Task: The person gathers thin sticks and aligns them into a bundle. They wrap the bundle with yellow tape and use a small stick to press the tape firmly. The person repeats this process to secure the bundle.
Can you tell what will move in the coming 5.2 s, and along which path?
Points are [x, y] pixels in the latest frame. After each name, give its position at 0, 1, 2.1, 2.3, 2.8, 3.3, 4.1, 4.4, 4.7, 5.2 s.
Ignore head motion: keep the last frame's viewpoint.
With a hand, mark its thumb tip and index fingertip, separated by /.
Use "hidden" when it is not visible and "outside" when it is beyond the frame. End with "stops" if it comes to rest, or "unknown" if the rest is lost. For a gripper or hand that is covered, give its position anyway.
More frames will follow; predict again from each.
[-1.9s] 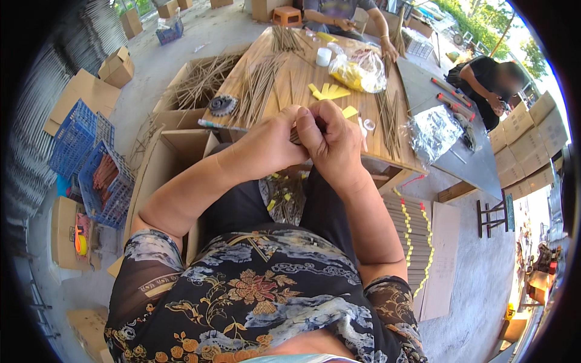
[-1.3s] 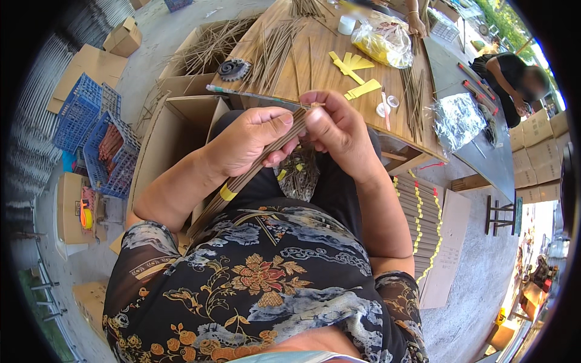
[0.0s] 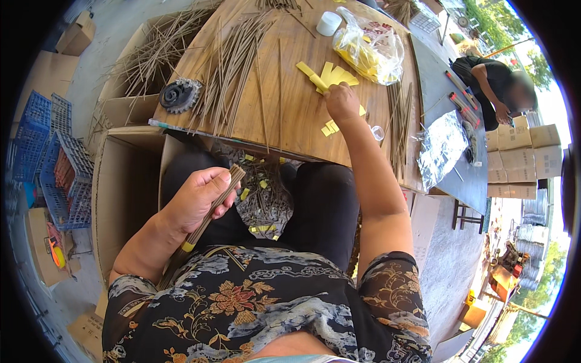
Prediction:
bundle of thin brown sticks: [203, 223] [205, 225] [202, 241] [199, 260] [200, 271] [210, 256] [239, 230] [239, 230] [242, 229] [245, 229]
yellow paper strip: hidden [331, 104] [275, 203] [254, 183] [249, 219] [240, 236] [245, 224] [246, 225] stops
left hand: [227, 172]/[236, 188] [239, 177]/[244, 193] [222, 183]/[236, 193] [213, 202]/[233, 180] [220, 215]/[240, 217] [227, 229]/[241, 214] [240, 233]/[249, 208] [239, 238]/[252, 210] [240, 233]/[254, 213] [238, 231]/[257, 219]
right hand: [326, 96]/[330, 94] [327, 102]/[329, 103] [273, 186]/[265, 184] [268, 193]/[267, 183] [247, 223]/[244, 213] [249, 243]/[246, 240] [250, 233]/[256, 234] [250, 233]/[257, 236] [253, 234]/[262, 239] [254, 238]/[263, 233]

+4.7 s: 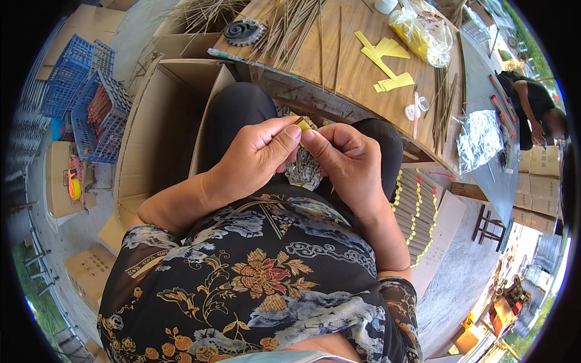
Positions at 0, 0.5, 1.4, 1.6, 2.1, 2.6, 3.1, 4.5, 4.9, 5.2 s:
bundle of thin brown sticks: [296, 132] [299, 134] [310, 138] [301, 156] [315, 136] [326, 154] [313, 186] [303, 201] [310, 166] [317, 158]
yellow paper strip: [303, 126] [305, 129] [314, 133] [314, 138] [317, 139] [318, 136] [327, 153] [332, 201] [330, 166] [326, 147]
left hand: [295, 130]/[309, 124] [295, 127]/[311, 130] [305, 134]/[320, 131] [304, 134]/[323, 136] [312, 142]/[320, 125] [322, 157]/[335, 131] [334, 165]/[324, 117] [339, 179]/[352, 169] [325, 154]/[325, 120] [322, 149]/[323, 141]
right hand: [307, 136]/[313, 150] [307, 142]/[315, 144] [318, 147]/[321, 148] [319, 150]/[324, 153] [321, 151]/[333, 148] [332, 162]/[323, 157] [338, 180]/[330, 165] [342, 197]/[336, 191] [350, 175]/[352, 149] [322, 163]/[334, 165]

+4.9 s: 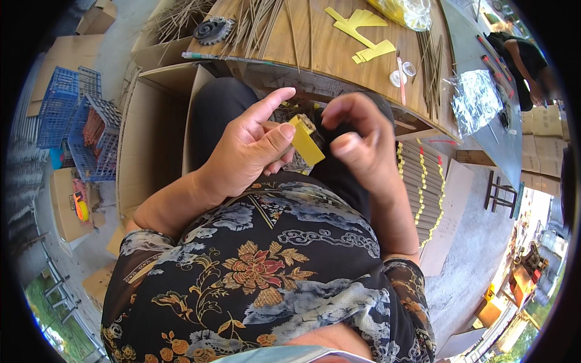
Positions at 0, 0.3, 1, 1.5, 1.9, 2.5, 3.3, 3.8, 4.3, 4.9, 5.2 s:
bundle of thin brown sticks: [283, 145] [289, 136] [261, 166] [267, 175] [286, 146] [334, 95] [347, 73] [345, 69] [342, 72] [333, 63] [326, 64]
yellow paper strip: [305, 142] [297, 123] [296, 133] [308, 137] [326, 122] [361, 59] [362, 32] [359, 29] [357, 32] [350, 10] [345, 10]
small white applicator stick: [401, 81] [401, 81] [401, 81] [401, 81] [401, 81] [419, 79] [405, 86] [405, 83] [409, 87] [399, 65] [366, 48]
left hand: [294, 130]/[294, 97] [290, 126]/[294, 118] [281, 119]/[297, 120] [303, 135]/[313, 139] [324, 112]/[327, 118] [356, 48]/[362, 52] [358, 20]/[368, 37] [354, 18]/[365, 35] [349, 20]/[363, 30] outside/[356, 3] outside/[357, 4]
right hand: [321, 146]/[325, 121] [293, 140]/[311, 141] [298, 146]/[316, 137] [304, 161]/[322, 125] [362, 118]/[368, 91] [421, 90]/[415, 96] [413, 91]/[414, 92] [412, 88]/[414, 94] [415, 91]/[418, 98] [429, 88]/[423, 84] [404, 69]/[396, 65]

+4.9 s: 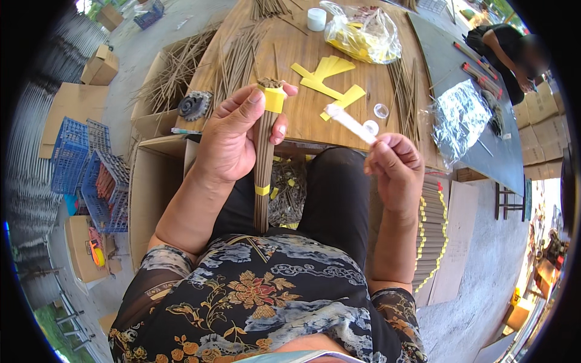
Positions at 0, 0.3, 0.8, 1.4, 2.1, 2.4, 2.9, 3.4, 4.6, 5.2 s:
bundle of thin brown sticks: [264, 162] [255, 168] [251, 172] [248, 171] [247, 170] [245, 169] [249, 167] [266, 163] [264, 204] [264, 198]
yellow paper strip: [273, 99] [264, 105] [256, 106] [252, 104] [250, 103] [247, 101] [244, 97] [281, 109] [290, 154] [289, 145]
small white applicator stick: [351, 124] [308, 122] [284, 131] [293, 120] [294, 115] [300, 115] [375, 118] [366, 121] hidden hidden
left hand: [253, 94]/[278, 88] [243, 97]/[275, 92] [238, 106]/[269, 96] [230, 99]/[268, 91] [228, 96]/[265, 93] [225, 95]/[262, 91] [222, 97]/[256, 91] [266, 103]/[290, 98] [267, 139]/[307, 148] [265, 129]/[305, 137]
right hand: [383, 143]/[377, 140] [345, 137]/[339, 133] [323, 138]/[316, 141] [324, 146]/[324, 128] [323, 146]/[327, 129] [328, 150]/[333, 133] [382, 138]/[385, 134] [376, 133]/[384, 126] [295, 165]/[288, 129] [288, 161]/[290, 119]

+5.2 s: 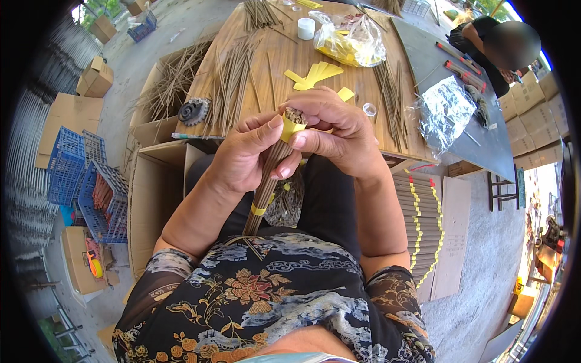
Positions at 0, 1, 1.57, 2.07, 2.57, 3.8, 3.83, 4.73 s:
bundle of thin brown sticks: [270, 177] [233, 130] [345, 138] [228, 172] [221, 152] [219, 138] [218, 141] [217, 270]
yellow paper strip: [290, 130] [155, 34] [276, 188] [273, 261] [262, 226] hidden hidden hidden
left hand: [271, 115]/[304, 123] [147, 43]/[170, 35] [208, 110]/[227, 111] [172, 74]/[197, 49] [179, 61]/[193, 55] [240, 137]/[233, 100] [243, 143]/[230, 98] [266, 239]/[270, 228]
right hand: [290, 144]/[291, 108] [305, 132]/[314, 102] [324, 105]/[317, 100] [215, 181]/[228, 182] [210, 160]/[222, 160] [208, 177]/[201, 146] [204, 181]/[196, 146] [251, 204]/[252, 199]

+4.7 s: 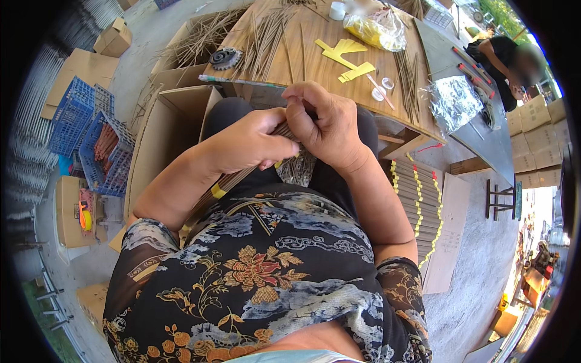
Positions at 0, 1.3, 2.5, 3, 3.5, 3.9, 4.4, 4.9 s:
bundle of thin brown sticks: [238, 175] [246, 128] [239, 129] [236, 128] [231, 126] [254, 109] [268, 100] [273, 98]
yellow paper strip: [340, 60] [340, 60] [325, 74] [339, 68] [330, 70] [274, 100] [278, 99] [280, 96]
left hand: [300, 143]/[302, 140] [277, 89]/[280, 110] [273, 92]/[274, 110] [270, 89]/[272, 109] [265, 84]/[270, 103] [267, 89]/[275, 104] [268, 90]/[282, 101] [269, 89]/[286, 102]
right hand: [294, 103]/[295, 99] [298, 76]/[294, 82] [328, 75]/[335, 75] [335, 61]/[339, 61] [325, 59]/[320, 55] [277, 94]/[282, 102] [278, 99]/[288, 108] [277, 98]/[287, 106]

